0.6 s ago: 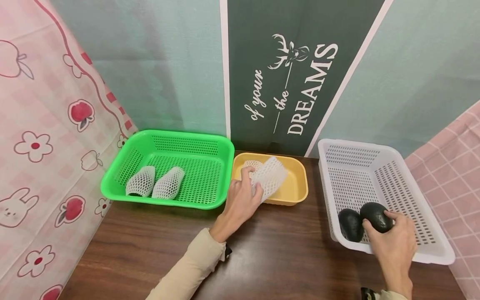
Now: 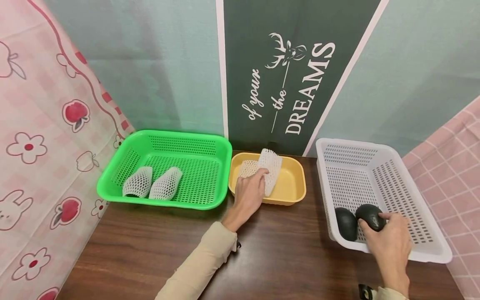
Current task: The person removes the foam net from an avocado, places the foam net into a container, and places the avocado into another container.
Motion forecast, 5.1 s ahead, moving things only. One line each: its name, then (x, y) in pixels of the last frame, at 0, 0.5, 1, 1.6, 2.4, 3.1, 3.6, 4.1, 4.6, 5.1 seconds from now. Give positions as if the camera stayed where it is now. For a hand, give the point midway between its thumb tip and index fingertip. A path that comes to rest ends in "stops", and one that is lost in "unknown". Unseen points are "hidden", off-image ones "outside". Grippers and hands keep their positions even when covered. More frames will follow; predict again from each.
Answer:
white foam net: (166, 184) (166, 184) (166, 184) (166, 184) (166, 184) (166, 184) (166, 184) (166, 184) (166, 184) (174, 179)
left hand: (270, 175) (272, 184) (273, 182) (274, 181) (278, 184) (261, 180) (237, 172) (205, 168) (184, 173) (183, 181)
right hand: (383, 221) (381, 222) (382, 223) (375, 226) (377, 218) (336, 213) stops

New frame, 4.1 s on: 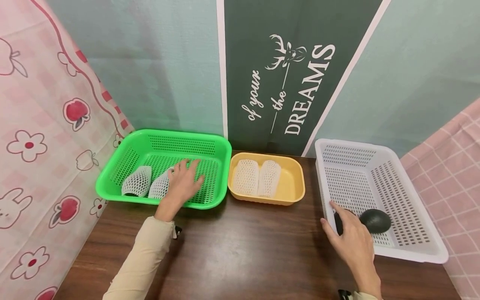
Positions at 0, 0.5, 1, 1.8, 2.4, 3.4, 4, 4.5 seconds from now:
dark green avocado: (161, 187) (165, 185) (168, 184) (171, 181) (181, 176) (215, 183) (247, 210) (262, 233)
white foam net: (161, 185) (161, 185) (175, 178) (177, 176) (188, 172) (222, 183) (254, 209) (269, 233)
left hand: (204, 167) (183, 172) (182, 180) (178, 177) (187, 177) (222, 184) (253, 213) (267, 237)

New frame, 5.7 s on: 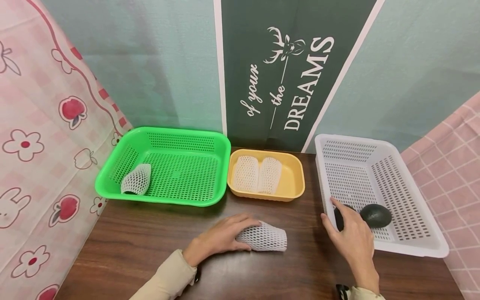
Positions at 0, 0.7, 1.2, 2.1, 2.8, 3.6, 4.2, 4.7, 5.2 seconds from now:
dark green avocado: (259, 237) (257, 232) (256, 232) (257, 232) (258, 232) (262, 233) (267, 234) stops
left hand: (261, 239) (256, 234) stops
right hand: (335, 208) (336, 209) (337, 209) (294, 226) (283, 236) (278, 237) (274, 235) stops

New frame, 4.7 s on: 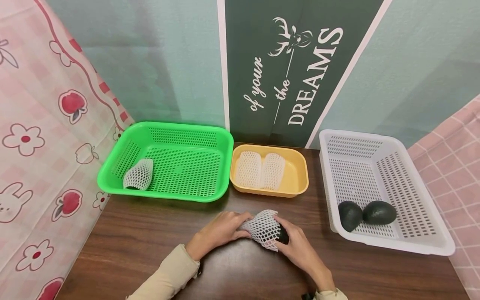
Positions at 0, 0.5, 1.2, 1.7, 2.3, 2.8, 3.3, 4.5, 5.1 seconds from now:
dark green avocado: (270, 230) (271, 230) (274, 228) (276, 226) (279, 225) (284, 223) (290, 220) (314, 209) (359, 202)
white foam net: (263, 228) (263, 228) (264, 226) (263, 225) (261, 223) (259, 221) (257, 218) (260, 207) (267, 202)
left hand: (257, 231) (257, 229) (256, 229) (255, 227) (253, 224) (252, 223) (249, 219) (255, 210) (265, 205)
right hand: (279, 231) (279, 231) (282, 229) (283, 226) (284, 225) (289, 224) (295, 220) (322, 211) (373, 204)

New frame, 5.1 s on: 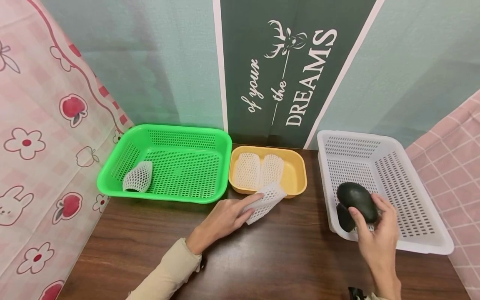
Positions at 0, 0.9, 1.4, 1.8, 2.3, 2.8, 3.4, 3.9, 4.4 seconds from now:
dark green avocado: (357, 202) (376, 209) (375, 211) (372, 213) (370, 214) stops
white foam net: (265, 203) (273, 180) (275, 169) (284, 165) (287, 168) (284, 171) (277, 169) (283, 170) (287, 172)
left hand: (263, 205) (276, 188) (284, 179) (290, 173) (297, 176) (289, 181) stops
right hand: (371, 203) (390, 210) (387, 214) (386, 215) (385, 216) (383, 217) (378, 216) stops

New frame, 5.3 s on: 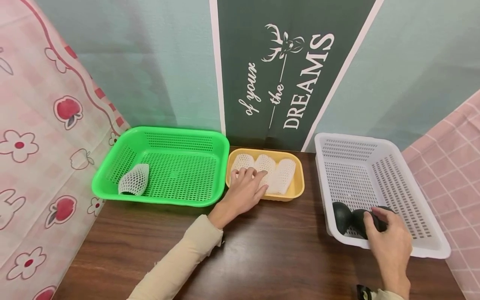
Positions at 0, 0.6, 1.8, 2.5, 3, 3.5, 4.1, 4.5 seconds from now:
left hand: (272, 180) (259, 174) (218, 167) (175, 163) (156, 167) (150, 172) (146, 176) (146, 178)
right hand: (380, 213) (343, 205) (335, 207) stops

